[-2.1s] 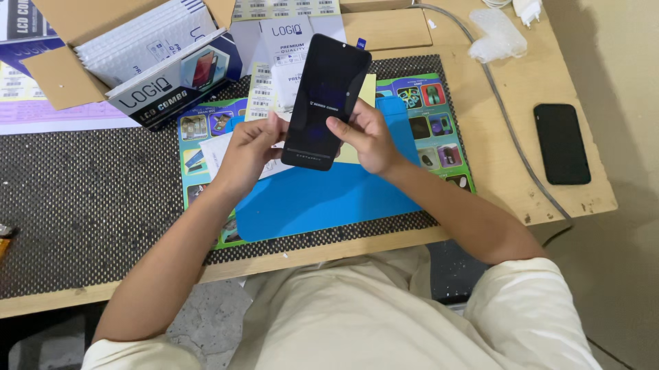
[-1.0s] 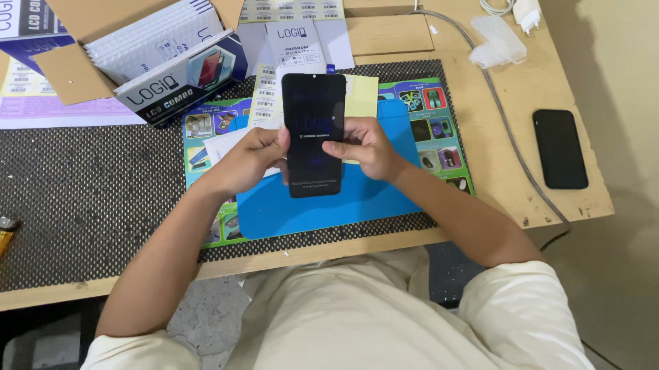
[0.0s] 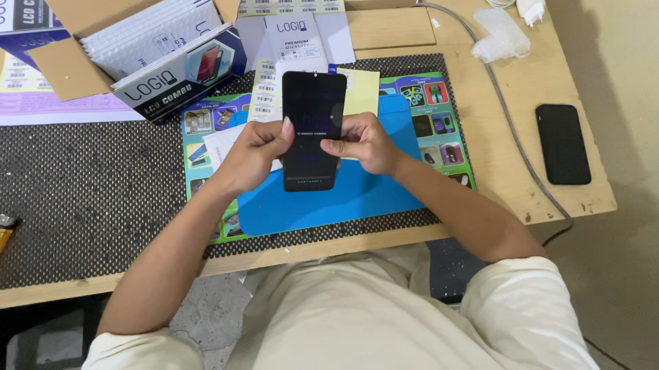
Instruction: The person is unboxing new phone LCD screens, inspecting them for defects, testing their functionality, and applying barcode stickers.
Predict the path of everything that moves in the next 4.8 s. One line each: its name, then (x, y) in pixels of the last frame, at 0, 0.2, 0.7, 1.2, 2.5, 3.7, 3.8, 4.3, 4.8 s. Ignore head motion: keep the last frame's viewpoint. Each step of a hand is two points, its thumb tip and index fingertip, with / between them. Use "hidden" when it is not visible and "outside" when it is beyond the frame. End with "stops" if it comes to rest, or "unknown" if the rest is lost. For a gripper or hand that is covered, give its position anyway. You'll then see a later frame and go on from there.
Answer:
phone LCD screen with orange flex cable: (312, 131) (323, 112) (327, 113) (317, 107) (320, 98) (322, 116) (317, 122) (310, 127) (311, 131)
left hand: (284, 123)/(294, 153) (311, 140)/(311, 126) (317, 151)/(317, 131) (312, 143)/(311, 122) (309, 133)/(322, 115) (309, 131)/(297, 107) (314, 134)/(304, 108) (306, 127)/(301, 127) (286, 108)/(303, 131)
right hand: (325, 144)/(323, 146) (329, 130)/(326, 132) (362, 77)/(362, 65) (373, 107)/(370, 112) (335, 116)/(319, 113) (320, 134)/(315, 139) (321, 141)/(319, 146) (313, 146)/(309, 132) (312, 147)/(309, 134)

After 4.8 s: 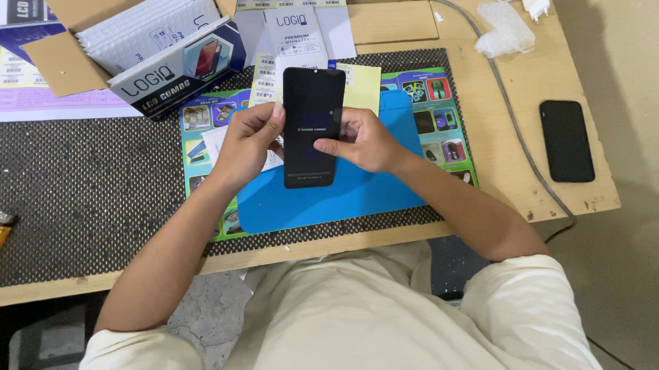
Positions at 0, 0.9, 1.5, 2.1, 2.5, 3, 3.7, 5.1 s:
phone LCD screen with orange flex cable: (312, 127) (312, 132) (321, 148) (277, 70) (352, 69) (346, 77) (350, 77) (328, 84)
left hand: (287, 104)/(304, 127) (297, 124)/(297, 133) (328, 146)/(337, 140) (275, 110)/(277, 93) (343, 165)/(349, 152) (332, 153)/(355, 169) (334, 158)/(338, 151) (241, 136)/(249, 94)
right hand: (314, 143)/(310, 130) (356, 98)/(312, 138) (341, 114)/(344, 111) (323, 139)/(320, 140) (363, 135)/(356, 128) (360, 138)/(349, 132) (359, 137)/(350, 126) (344, 141)/(343, 146)

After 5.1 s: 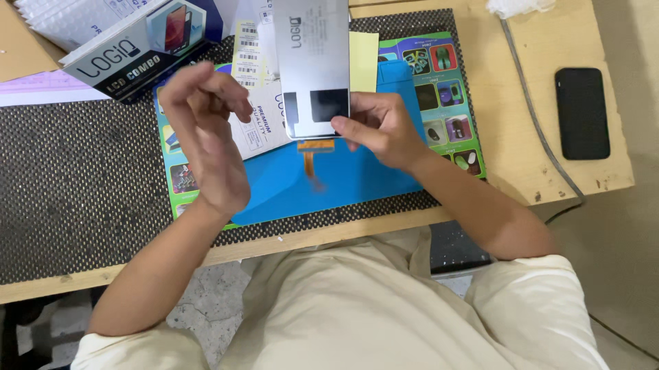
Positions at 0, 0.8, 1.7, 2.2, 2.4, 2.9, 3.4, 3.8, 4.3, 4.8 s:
phone LCD screen with orange flex cable: (313, 57) (256, 84) (270, 89) (273, 91) (273, 91) (277, 92) (276, 91) (279, 94) (278, 91) (280, 86)
left hand: (202, 130)/(211, 75) (259, 95)/(252, 67) (271, 98)/(262, 63) (274, 99)/(267, 68) (275, 99)/(268, 66) (279, 102)/(268, 66) (278, 100)/(267, 65) (284, 105)/(272, 68) (281, 104)/(274, 72) (297, 113)/(274, 73)
right hand: (334, 123)/(333, 128) (349, 59)/(350, 43) (345, 61)/(347, 51) (345, 61)/(345, 50) (347, 60)/(345, 48) (346, 61)/(346, 49) (346, 60)/(348, 45) (349, 64)/(346, 50) (333, 59)/(343, 49) (354, 35)/(354, 29)

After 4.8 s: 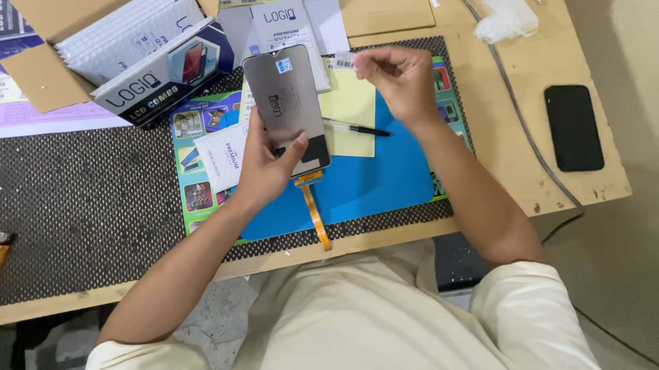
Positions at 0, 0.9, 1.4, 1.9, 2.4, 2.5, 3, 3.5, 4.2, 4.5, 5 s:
phone LCD screen with orange flex cable: (287, 110) (292, 115) (295, 114) (262, 112) (282, 124) (286, 125) (287, 127) (288, 129) (285, 126) stops
clear pen with black grip: (353, 127) hidden hidden (347, 127) (407, 86) (383, 102) (358, 114) (353, 120) (350, 121) (350, 121) (345, 125)
small white barcode sticker: (346, 63) (295, 135) (298, 131) (294, 133) (292, 135) (295, 134) (299, 138) (299, 138) stops
left hand: (304, 133)/(282, 99) (304, 127)/(289, 104) (271, 119)/(286, 95) (279, 108)/(258, 89) (276, 116)/(282, 108) (282, 114)/(282, 107) (289, 119)/(296, 116) (290, 120)/(294, 123) (286, 117)/(294, 121) (284, 114)/(292, 118) (283, 115)/(291, 116)
right hand: (353, 63)/(353, 58) (310, 124)/(331, 85) (313, 122)/(314, 116) (359, 148)/(371, 127) (357, 107)/(372, 105) (329, 125)/(345, 111) (310, 113)/(327, 122) (308, 114)/(324, 127) stops

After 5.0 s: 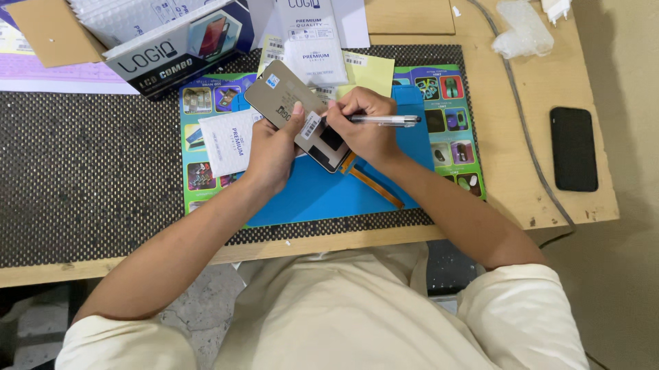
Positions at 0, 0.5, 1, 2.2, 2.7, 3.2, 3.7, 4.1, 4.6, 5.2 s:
phone LCD screen with orange flex cable: (299, 115) (305, 113) (329, 133) (393, 45) (393, 42) hidden hidden hidden hidden hidden
white LOGIQ bubble sleeve: (229, 142) (229, 142) (229, 142) (283, 92) (285, 95) (284, 98) outside (177, 8) hidden hidden
white LOGIQ bubble sleeve: (311, 39) (311, 39) (311, 39) (311, 39) (311, 39) (311, 39) (311, 39) (323, 43) (299, 69) (297, 103)
clear pen with black grip: (373, 119) (406, 91) hidden (404, 111) stops
small white barcode sticker: (310, 125) (314, 126) (328, 148) (385, 48) (383, 48) hidden hidden hidden hidden hidden
left hand: (302, 104)/(308, 106) (304, 103)/(301, 91) (333, 129)/(326, 98) (321, 122)/(280, 45) (325, 124)/(284, 49) (328, 127)/(291, 59) (149, 13)/(144, 0) (204, 26)/(167, 29) (315, 137)/(241, 20) (311, 119)/(332, 87)
right hand: (326, 102)/(340, 120) (367, 82)/(373, 100) (373, 84)/(359, 50) (450, 51)/(468, 29) (448, 51)/(469, 24) (330, 109)/(331, 82) (340, 92)/(339, 57) (341, 79)/(343, 73) (331, 117)/(325, 96) (350, 108)/(345, 100)

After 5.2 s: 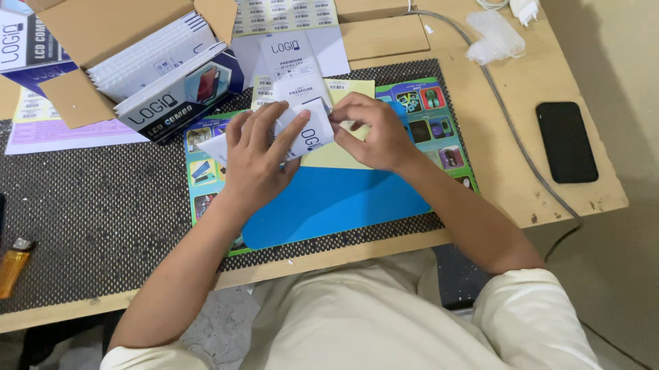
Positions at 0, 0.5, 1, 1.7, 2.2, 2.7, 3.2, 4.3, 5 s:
phone LCD screen with orange flex cable: hidden (390, 73) (287, 90) (326, 73) (321, 76) (318, 75) (364, 47) (306, 93) (294, 141)
white LOGIQ bubble sleeve: (273, 134) (278, 133) (248, 146) stops
left hand: (298, 145)/(308, 115) (305, 167)/(297, 113) (269, 130)/(284, 121) (314, 166)/(324, 162) (304, 162)/(318, 173) (326, 157)/(320, 147) (314, 161)/(324, 139) (312, 174)/(316, 168) (284, 148)/(295, 156)
right hand: (330, 130)/(325, 124) (439, 44)/(417, 47) (326, 140)/(324, 146) (351, 130)/(339, 129) (353, 129)/(338, 130) (344, 131)/(332, 127) (374, 85)/(383, 114) (333, 127)/(324, 140) (326, 142)/(321, 171)

